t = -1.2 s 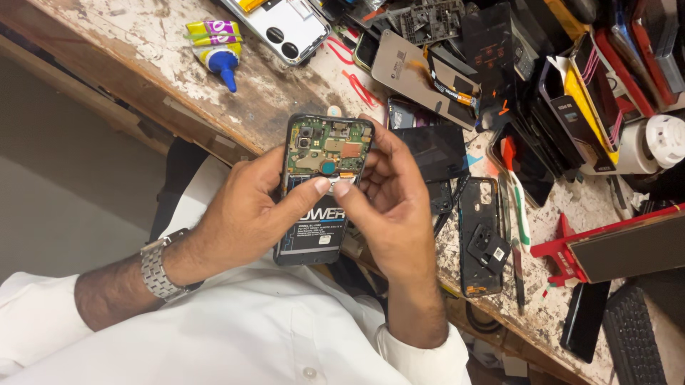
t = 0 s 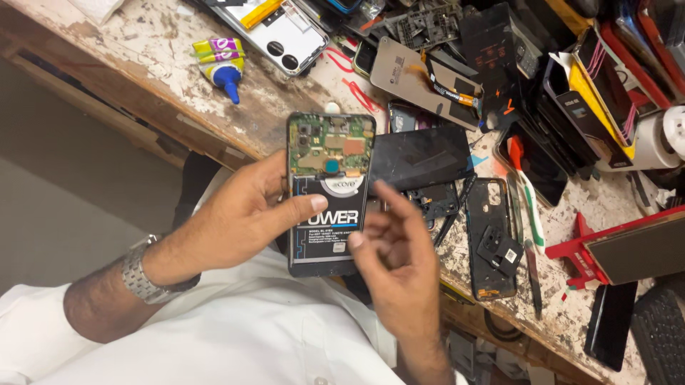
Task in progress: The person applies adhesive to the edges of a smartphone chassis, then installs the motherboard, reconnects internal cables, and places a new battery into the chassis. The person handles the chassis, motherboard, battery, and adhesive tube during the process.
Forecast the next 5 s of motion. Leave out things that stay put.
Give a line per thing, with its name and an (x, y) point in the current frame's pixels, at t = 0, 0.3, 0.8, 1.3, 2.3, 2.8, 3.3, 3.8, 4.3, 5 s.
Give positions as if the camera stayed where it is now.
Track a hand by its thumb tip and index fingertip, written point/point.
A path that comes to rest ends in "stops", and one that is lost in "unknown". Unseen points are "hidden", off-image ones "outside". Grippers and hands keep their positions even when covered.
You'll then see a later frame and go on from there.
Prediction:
open smartphone chassis with motherboard and battery: (329, 192) (338, 211) (342, 215) (341, 213) (337, 214) (335, 209) (331, 208) (329, 208) stops
left hand: (321, 204)/(339, 159) (328, 226)/(343, 189) (334, 229)/(347, 197) (335, 226)/(345, 194) (329, 227)/(340, 185) (326, 224)/(340, 190) (322, 223)/(338, 184) (320, 221)/(336, 186) (319, 219)/(335, 182) (318, 216)/(333, 181)
right hand: (355, 239)/(380, 188) (366, 198)/(401, 141) (363, 199)/(389, 139) (361, 193)/(387, 135) (355, 198)/(373, 141) (353, 199)/(379, 129) (350, 196)/(379, 129) (350, 191)/(376, 126) (349, 188)/(386, 123) (346, 192)/(385, 129)

